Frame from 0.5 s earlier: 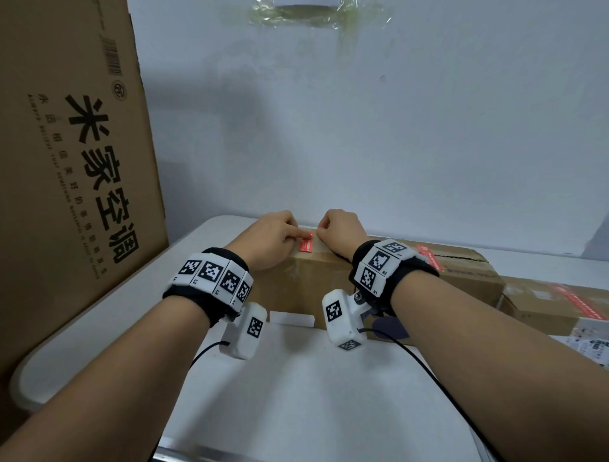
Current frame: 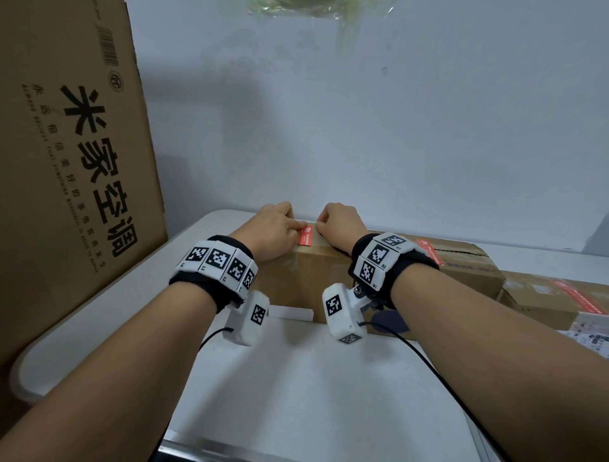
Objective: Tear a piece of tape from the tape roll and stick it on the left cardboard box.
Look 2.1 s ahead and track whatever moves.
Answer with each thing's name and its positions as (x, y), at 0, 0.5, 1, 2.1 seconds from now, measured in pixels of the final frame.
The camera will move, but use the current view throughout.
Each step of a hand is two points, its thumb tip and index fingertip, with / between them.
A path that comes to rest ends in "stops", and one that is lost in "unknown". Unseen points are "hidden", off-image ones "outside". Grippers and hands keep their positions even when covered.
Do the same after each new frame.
left hand: (295, 226)/(308, 222) (285, 229)/(295, 230) (288, 238)/(301, 228) (291, 254)/(303, 247)
right hand: (322, 221)/(319, 224) (329, 229)/(308, 229) (321, 250)/(305, 248) (330, 248)/(310, 254)

